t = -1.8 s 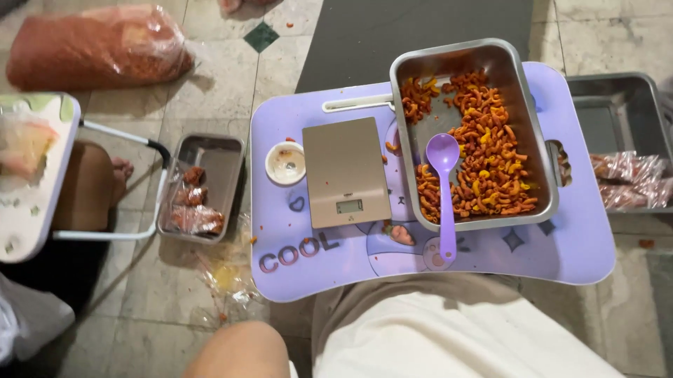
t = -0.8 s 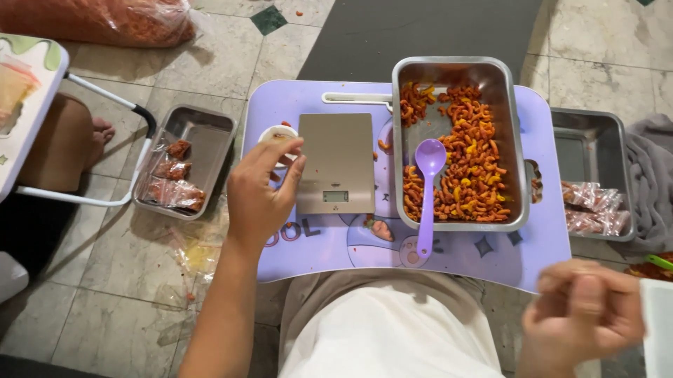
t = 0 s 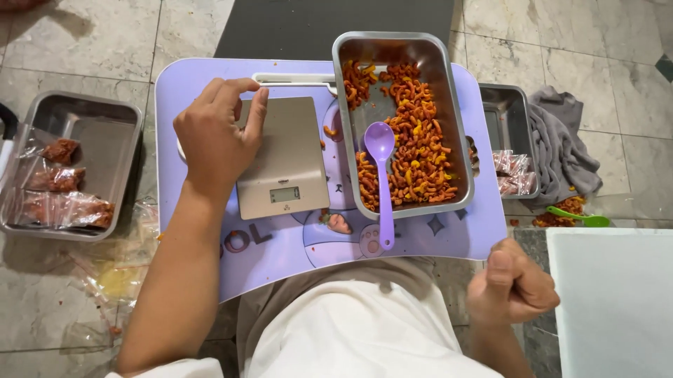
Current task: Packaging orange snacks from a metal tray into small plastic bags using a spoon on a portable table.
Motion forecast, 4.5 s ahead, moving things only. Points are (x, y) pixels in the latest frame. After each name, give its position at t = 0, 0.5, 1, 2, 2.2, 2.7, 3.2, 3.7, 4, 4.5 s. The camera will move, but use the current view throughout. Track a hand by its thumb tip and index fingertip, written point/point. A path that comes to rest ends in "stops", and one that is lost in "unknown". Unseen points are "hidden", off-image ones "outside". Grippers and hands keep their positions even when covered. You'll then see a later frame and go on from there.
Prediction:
small clear zip bag: hidden hidden hidden (151, 243) (133, 239) (115, 186) (399, 261) (367, 266) (351, 254) (188, 240)
left hand: (261, 86)/(259, 89) outside/(10, 105) (167, 242)/(133, 245) (155, 245)/(157, 245) (133, 243)/(132, 244) (102, 207)/(107, 205) (366, 256)/(370, 259) (404, 287)/(385, 223) (363, 266)/(369, 228) (222, 241)/(215, 192)
right hand: (497, 258)/(496, 293) (412, 311)/(439, 328) (417, 290)/(434, 304) (391, 281)/(390, 276) (397, 284)/(393, 279) (447, 306)/(439, 297) (387, 282)/(383, 271) (383, 281)/(386, 279) (379, 276)/(383, 280) (332, 297)/(329, 299)

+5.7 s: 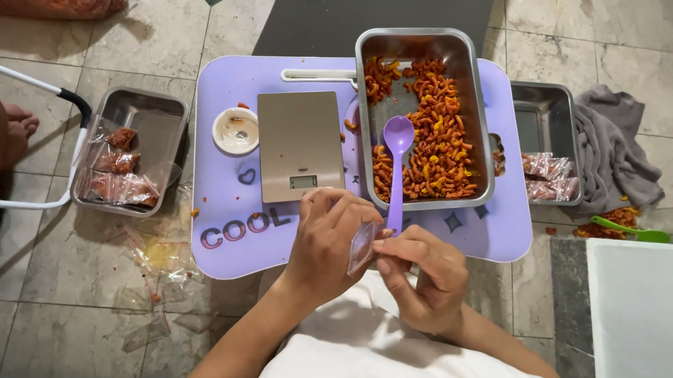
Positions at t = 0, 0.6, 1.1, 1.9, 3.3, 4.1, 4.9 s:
purple plastic spoon: (397, 165) (396, 164) (422, 125) (416, 132) (434, 176) (436, 177) (417, 148)
small clear zip bag: (365, 246) (344, 124) (333, 127) (338, 133) (351, 147) (349, 147) (343, 143)
left hand: (383, 231)/(375, 224) (373, 135)/(351, 108) (373, 143)/(349, 108) (362, 134)/(354, 114) (377, 153)/(362, 132) (372, 138)/(359, 134) (366, 137)/(354, 133)
right hand: (383, 258)/(377, 247) (387, 218)/(393, 206) (446, 135)/(458, 122) (422, 141)/(415, 127) (451, 197)/(450, 181) (452, 220)/(459, 198) (418, 170)/(420, 152)

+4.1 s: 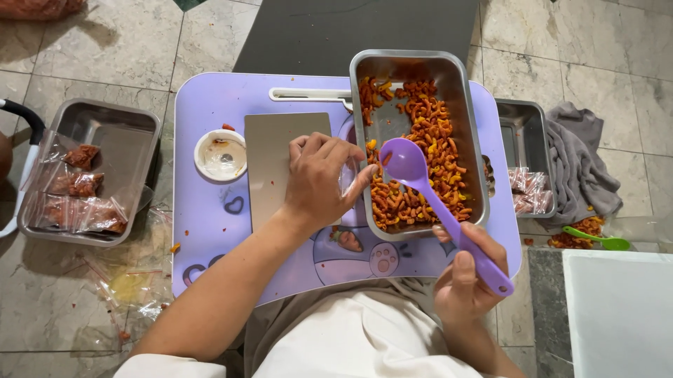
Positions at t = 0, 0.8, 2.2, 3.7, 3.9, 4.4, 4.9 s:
purple plastic spoon: (437, 206) (414, 176) (422, 176) (417, 199) (386, 201) (403, 165) (448, 182)
small clear zip bag: (349, 175) (343, 172) (341, 167) stops
right hand: (461, 256)/(466, 232) (424, 202)/(426, 184) (452, 199)/(445, 180) (428, 245)/(437, 226) (403, 252)/(405, 236) (416, 184)/(413, 165) (469, 213)/(471, 195)

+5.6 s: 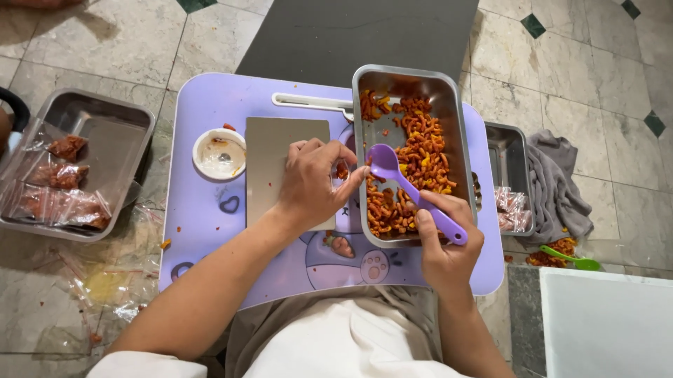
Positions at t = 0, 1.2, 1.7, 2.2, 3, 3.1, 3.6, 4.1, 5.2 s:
purple plastic spoon: (410, 190) (427, 199) (423, 199) (428, 194) (407, 201) (411, 199) (440, 197) (414, 201) (433, 211)
small clear zip bag: (341, 171) (341, 170) (343, 172) (345, 175) (342, 173) (342, 171) (341, 171) (343, 177) (331, 154)
left hand: (364, 170)/(354, 165) (366, 170)/(355, 168) (370, 172)/(353, 168) (367, 176)/(357, 166) (366, 174)/(357, 166) (367, 175)/(357, 164) (367, 171)/(353, 168) (372, 182)/(360, 176) (365, 161)/(353, 138)
right hand: (423, 209)/(422, 193) (449, 223)/(447, 208) (433, 237)/(436, 219) (450, 219)/(450, 204) (421, 222)/(423, 208) (426, 221)/(427, 207) (462, 235)/(468, 216) (440, 268)/(437, 253) (458, 229)/(453, 221)

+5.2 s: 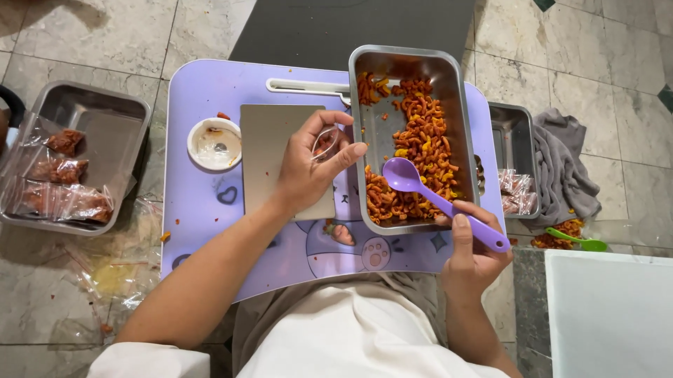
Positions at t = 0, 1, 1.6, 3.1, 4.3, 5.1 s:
small clear zip bag: (327, 144) (334, 154) (333, 155) (348, 171) stops
left hand: (362, 149)/(350, 126) (370, 160)/(360, 144) (368, 159)/(358, 145) (376, 175)/(369, 160) stops
right hand: (460, 217)/(455, 209) (449, 211)/(445, 201) (456, 209)/(453, 200) (481, 215)/(478, 206) (465, 213)/(463, 204) (465, 212)/(460, 204)

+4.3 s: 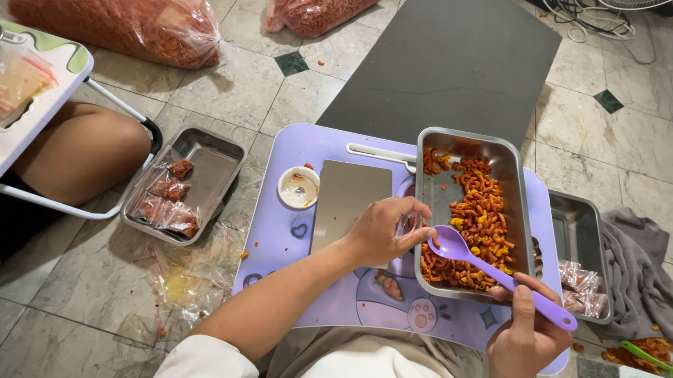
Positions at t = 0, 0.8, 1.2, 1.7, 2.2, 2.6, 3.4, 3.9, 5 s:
purple plastic spoon: (491, 271) (489, 273) (489, 273) (490, 273) (489, 272) (487, 271) (487, 271) (490, 272) (487, 241)
right hand: (520, 285)/(517, 277) (519, 283)/(514, 276) (518, 284)/(515, 278) (518, 284)/(515, 278) (518, 284)/(513, 278) (518, 285)/(513, 278) (518, 286)/(514, 278) (525, 288)/(520, 280) (501, 274)/(504, 262)

